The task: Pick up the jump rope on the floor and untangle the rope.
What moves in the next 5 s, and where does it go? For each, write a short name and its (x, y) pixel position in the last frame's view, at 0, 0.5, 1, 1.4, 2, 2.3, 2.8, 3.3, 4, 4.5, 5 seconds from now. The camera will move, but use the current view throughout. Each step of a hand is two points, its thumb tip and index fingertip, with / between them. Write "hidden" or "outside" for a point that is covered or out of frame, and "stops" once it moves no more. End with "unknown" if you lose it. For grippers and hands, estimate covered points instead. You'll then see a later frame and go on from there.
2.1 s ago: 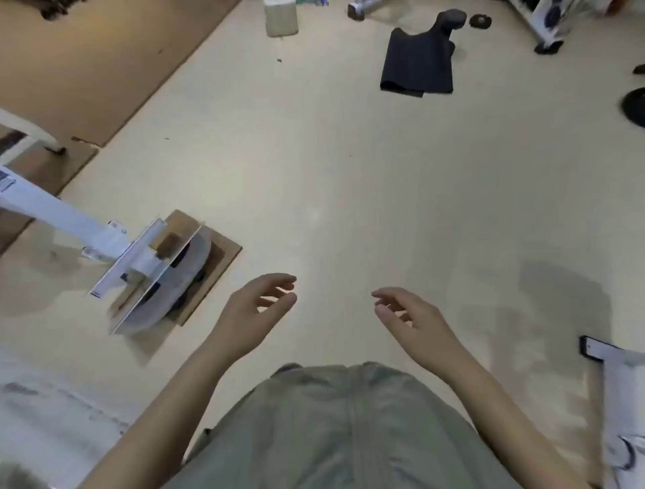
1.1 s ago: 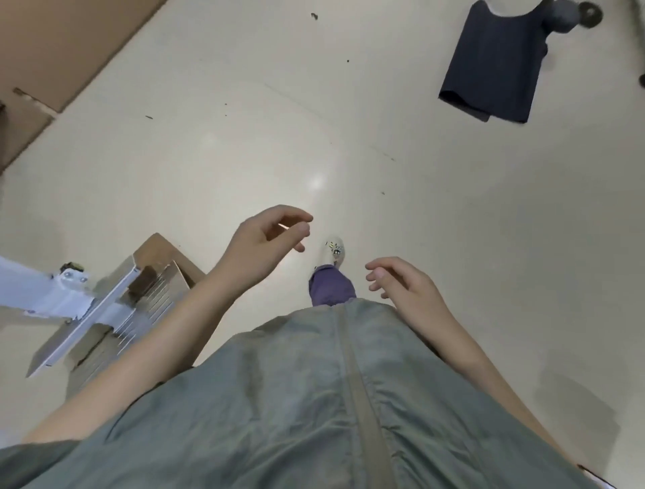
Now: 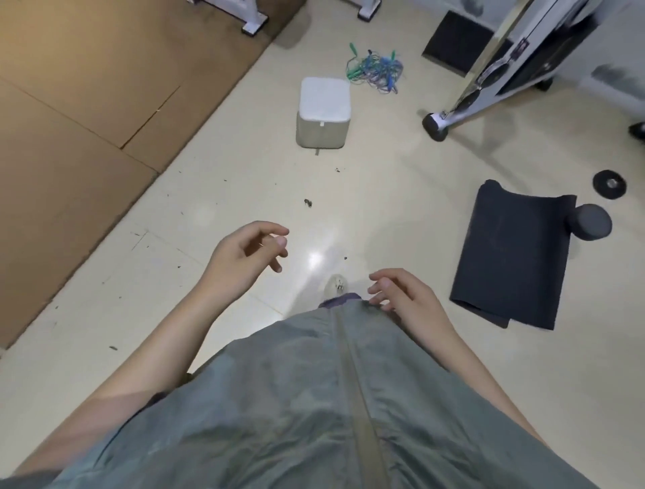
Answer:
blue jump rope with green handles: (367, 71) (367, 71) (367, 71) (367, 71) (367, 71) (367, 71) (367, 71) (367, 71) (376, 71) (385, 11) outside
tangled bunch of colorful jump ropes: (377, 71) (377, 71) (377, 71) (377, 71) (377, 71) (377, 71) (377, 71) (377, 71) (376, 76) (384, 20) outside
left hand: (280, 242)/(287, 238) (327, 13)/(333, 15) outside outside outside outside outside outside (378, 63)/(377, 62) outside outside
right hand: (381, 281)/(369, 281) (406, 21)/(398, 23) outside outside outside outside outside outside (382, 68)/(384, 67) (396, 5)/(397, 5) outside

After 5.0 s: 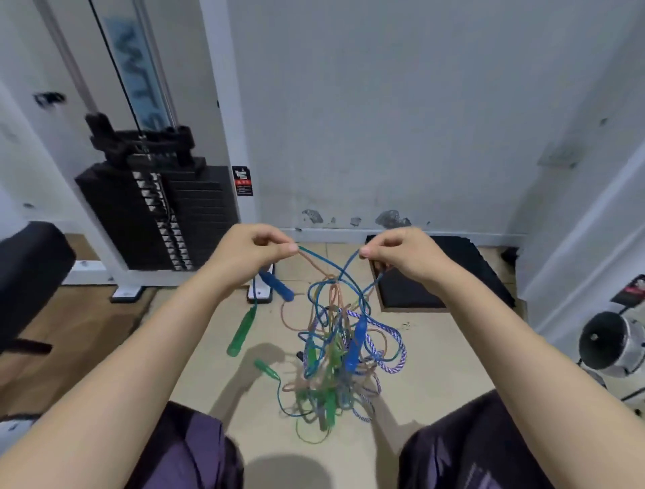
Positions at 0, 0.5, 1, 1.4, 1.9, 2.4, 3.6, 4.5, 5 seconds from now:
blue jump rope with green handles: (317, 287) (321, 301) (334, 281) (338, 285) (323, 281) (324, 279) (326, 278) (320, 281) (311, 292)
tangled bunch of colorful jump ropes: (335, 353) (330, 349) (327, 346) (329, 362) (328, 359) (322, 362) (325, 356) stops
left hand: (299, 248)/(295, 248) (320, 260)/(318, 262) (350, 294)/(351, 284) (340, 297)/(347, 297) (320, 251)/(324, 250) (318, 250)/(322, 249) (321, 259)/(324, 264) (322, 273)/(320, 272) (315, 269)/(314, 270)
right hand: (358, 250)/(363, 258) (329, 287)/(332, 292) (339, 247)/(341, 262) (362, 235)/(356, 246) (334, 301)/(346, 300) (327, 287)/(334, 288) (328, 287)/(336, 288) (347, 267)/(346, 271) (339, 290)/(343, 289)

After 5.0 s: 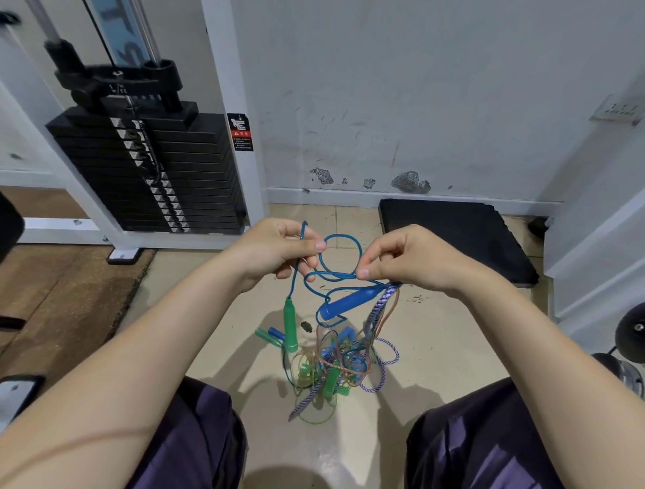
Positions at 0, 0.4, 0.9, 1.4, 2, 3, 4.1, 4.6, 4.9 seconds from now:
blue jump rope with green handles: (317, 274) (324, 275) (339, 256) (323, 267) (323, 266) (336, 259) (362, 256) (337, 293) (344, 311)
tangled bunch of colorful jump ropes: (338, 355) (337, 356) (339, 352) (328, 347) (329, 352) (326, 371) (332, 355) (325, 352) (330, 355)
left hand: (324, 247)/(322, 247) (330, 239)/(302, 273) (348, 276)/(349, 262) (348, 255)/(352, 253) (345, 266)/(325, 263) (328, 253)/(328, 262) (351, 300)/(356, 298) (345, 257)/(343, 272) (355, 285)/(352, 278)
right hand: (353, 275)/(358, 274) (362, 248)/(363, 258) (375, 216)/(367, 228) (352, 269)/(347, 247) (363, 239)/(378, 244) (369, 233)/(376, 211) (376, 215)/(367, 230) (381, 225)/(410, 248) (351, 282)/(355, 268)

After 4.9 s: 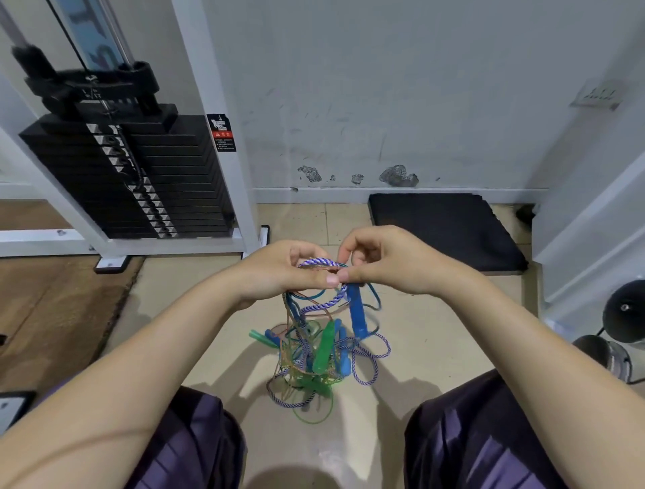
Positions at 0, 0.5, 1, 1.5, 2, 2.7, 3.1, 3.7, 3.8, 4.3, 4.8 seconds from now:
blue jump rope with green handles: (331, 308) (333, 291) (318, 270) (328, 264) (341, 296) (337, 265) (336, 280) (361, 271) (359, 279) (325, 264) (329, 284)
tangled bunch of colorful jump ropes: (317, 353) (310, 352) (304, 345) (303, 349) (306, 356) (300, 353) (298, 358) (309, 350) (308, 361) (303, 358) (302, 361)
left hand: (340, 281)/(337, 274) (323, 247)/(317, 258) (282, 221)/(276, 231) (295, 223)/(275, 257) (331, 288)/(320, 285) (312, 245)/(295, 258) (322, 256)/(302, 261) (297, 252)/(278, 237) (315, 271)/(301, 223) (319, 276)/(318, 290) (314, 259)/(313, 270)
right hand: (336, 279)/(339, 264) (336, 272)/(334, 250) (363, 238)/(368, 241) (347, 254)/(355, 261) (332, 252)/(350, 263) (344, 258)/(353, 259) (340, 277)/(335, 275) (363, 248)/(368, 260) (349, 250)/(357, 264) (347, 244)/(358, 256) (340, 268)/(342, 277)

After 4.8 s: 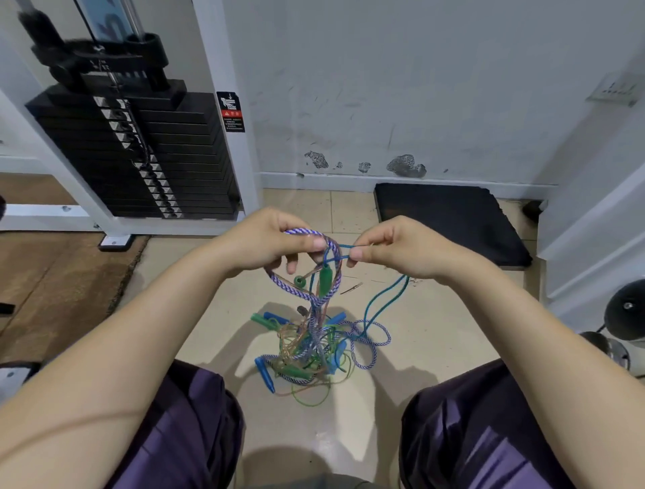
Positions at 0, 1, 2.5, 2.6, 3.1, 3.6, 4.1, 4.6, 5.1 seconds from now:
blue jump rope with green handles: (338, 267) (357, 253) (312, 230) (312, 231) (329, 242) (300, 224) (335, 245) (300, 225) (317, 230)
tangled bunch of colorful jump ropes: (310, 341) (307, 339) (324, 356) stops
left hand: (324, 242)/(322, 253) (327, 261)/(320, 273) (330, 212)/(336, 222) (329, 207)/(334, 220) (341, 261)/(334, 263) (315, 201)/(321, 205) (342, 269)/(340, 264) (317, 202)/(325, 199) (322, 242)/(321, 249)
right hand: (349, 252)/(351, 262) (361, 205)/(355, 222) (337, 273)/(331, 263) (338, 260)/(335, 264) (358, 208)/(356, 208) (340, 258)/(336, 263) (376, 192)/(366, 196) (335, 255)/(335, 261) (357, 201)/(352, 200)

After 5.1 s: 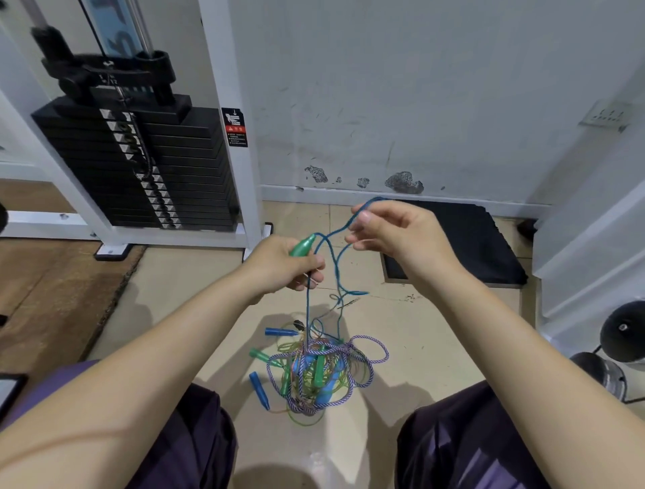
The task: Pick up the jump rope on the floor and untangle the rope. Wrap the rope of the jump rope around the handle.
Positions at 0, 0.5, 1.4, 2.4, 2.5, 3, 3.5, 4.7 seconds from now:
blue jump rope with green handles: (319, 247) (303, 243) (305, 242) (313, 268) (305, 264) (321, 270) (327, 288) (335, 275)
left hand: (322, 259)/(321, 265) (321, 225)/(333, 230) (323, 226)/(334, 224) (331, 262)/(328, 272) (330, 262)/(324, 270) (335, 285)/(336, 282) (342, 310)/(342, 302) (340, 294)/(325, 300)
right hand: (359, 220)/(354, 218) (342, 253)/(337, 258) (349, 245)/(341, 252) (383, 227)/(382, 228) (387, 231)/(389, 228) (384, 233)/(385, 237) (347, 282)/(352, 276) (354, 258)/(365, 263)

